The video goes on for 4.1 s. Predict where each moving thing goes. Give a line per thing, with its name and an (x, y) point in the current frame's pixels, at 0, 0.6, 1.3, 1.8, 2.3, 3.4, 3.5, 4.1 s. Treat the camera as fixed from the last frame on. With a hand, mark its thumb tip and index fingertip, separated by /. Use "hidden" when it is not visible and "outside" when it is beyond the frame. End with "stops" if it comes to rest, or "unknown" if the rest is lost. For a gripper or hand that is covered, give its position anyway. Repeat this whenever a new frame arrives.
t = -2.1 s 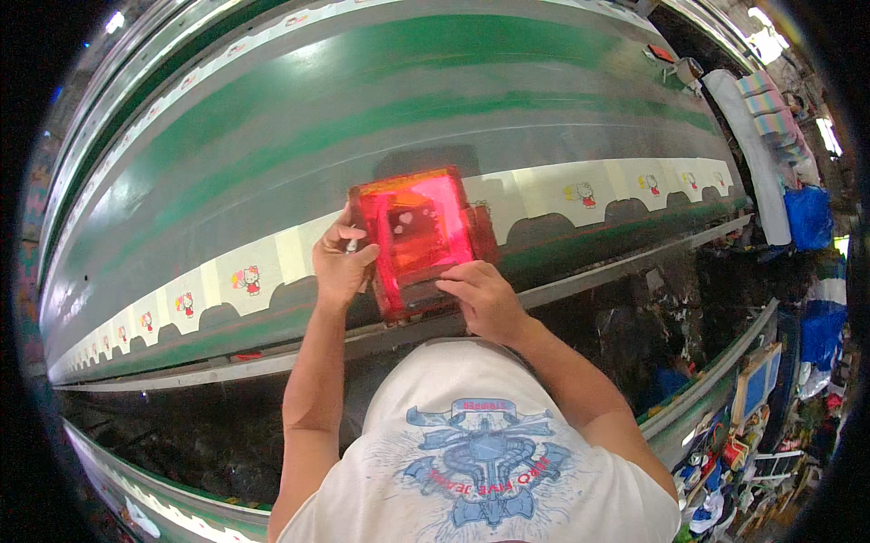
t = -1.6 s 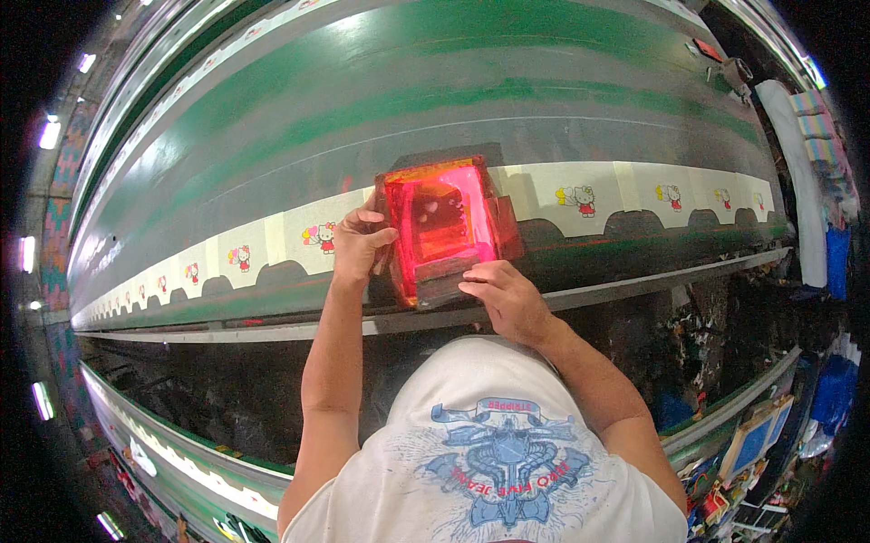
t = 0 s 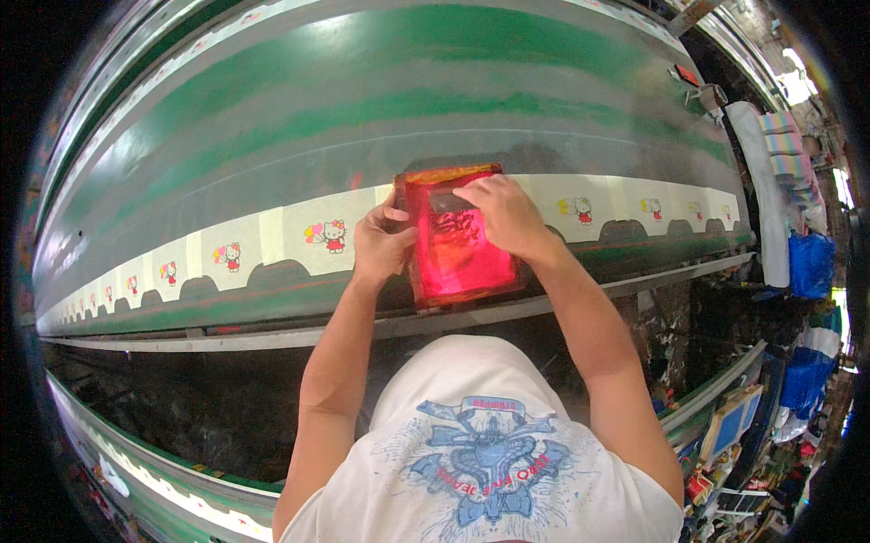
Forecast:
red screen printing frame with pink ink: (458, 236) (459, 240) (565, 221) (575, 224) (566, 223) (569, 223) (567, 223) (622, 219)
small dark squeegee: (455, 200) (460, 291) (571, 268) (582, 268) (578, 268) (577, 261) (576, 268) (629, 258)
left hand: (417, 229)/(404, 219) (413, 234)/(404, 223) (522, 213)/(515, 203) (529, 219)/(523, 205) (530, 219)/(521, 208) (537, 217)/(528, 211) (534, 219)/(528, 210) (588, 215)/(585, 206)
right hand: (481, 208)/(460, 189) (485, 300)/(464, 282) (595, 276)/(589, 262) (605, 276)/(598, 262) (596, 275)/(581, 259) (592, 270)/(578, 254) (594, 279)/(579, 263) (642, 264)/(642, 251)

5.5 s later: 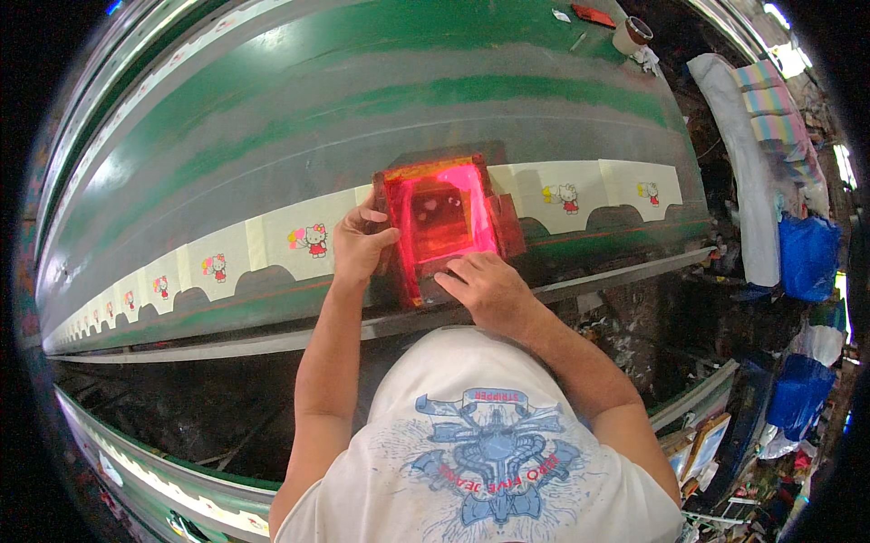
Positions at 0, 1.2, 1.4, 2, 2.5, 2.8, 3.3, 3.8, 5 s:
red screen printing frame with pink ink: (440, 229) (444, 229) (442, 229) (544, 210) (558, 213) (551, 215) (553, 215) (556, 215) (625, 204)
small dark squeegee: (444, 286) (445, 281) (446, 285) (552, 262) (567, 261) (567, 260) (566, 256) (554, 176) (632, 244)
left hand: (399, 231)/(382, 220) (400, 228)/(393, 216) (399, 229)/(391, 219) (501, 209)/(493, 196) (509, 217)/(503, 200) (514, 215)/(506, 200) (516, 215)/(507, 202) (516, 210)/(508, 200) (590, 201)/(586, 194)
right hand: (461, 294)/(444, 277) (468, 290)/(442, 272) (466, 290)/(445, 272) (578, 269)/(568, 254) (593, 267)/(585, 254) (593, 268)/(584, 255) (583, 264)/(567, 249) (575, 182)/(556, 168) (645, 252)/(645, 236)

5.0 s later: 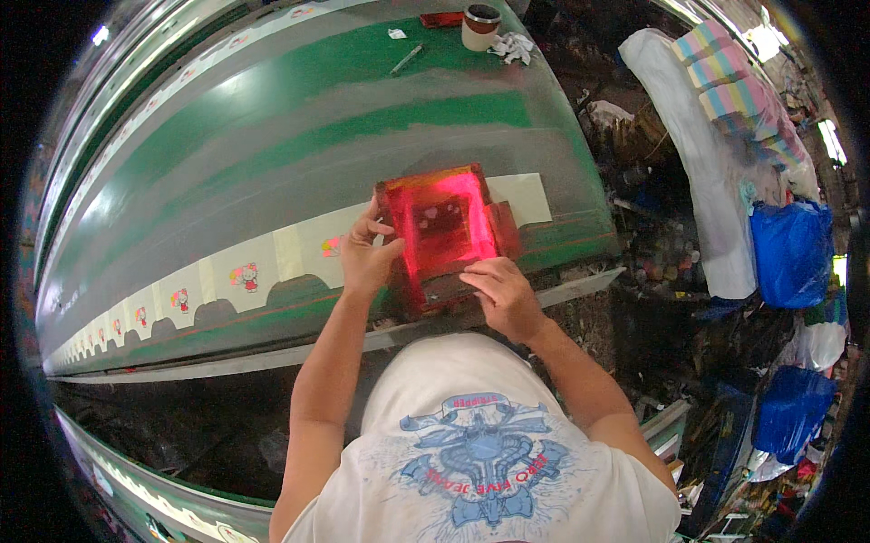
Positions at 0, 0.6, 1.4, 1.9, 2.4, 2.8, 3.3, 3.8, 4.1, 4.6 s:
red screen printing frame with pink ink: (440, 238) (480, 233) (474, 234) (479, 232) (476, 234) (478, 232) (414, 225) (246, 361) (216, 421) (233, 493)
small dark squeegee: (449, 286) (485, 280) (482, 277) (472, 211) (479, 251) (489, 285) (465, 276) (304, 377) (259, 419) (241, 475)
left hand: (401, 241)/(387, 235) (436, 236)/(420, 230) (434, 238)/(419, 229) (434, 235)/(419, 228) (434, 237)/(419, 229) (435, 237)/(421, 228) (370, 263)/(349, 269) (234, 408)/(220, 402) (221, 456)/(206, 455) (258, 517)/(258, 525)
right hand: (478, 292)/(464, 275) (520, 284)/(505, 272) (512, 282)/(494, 267) (499, 208)/(477, 194) (503, 255)/(478, 242) (507, 302)/(491, 280) (515, 202)/(497, 185) (286, 291)/(280, 282) (208, 356)/(209, 352) (190, 449)/(198, 450)

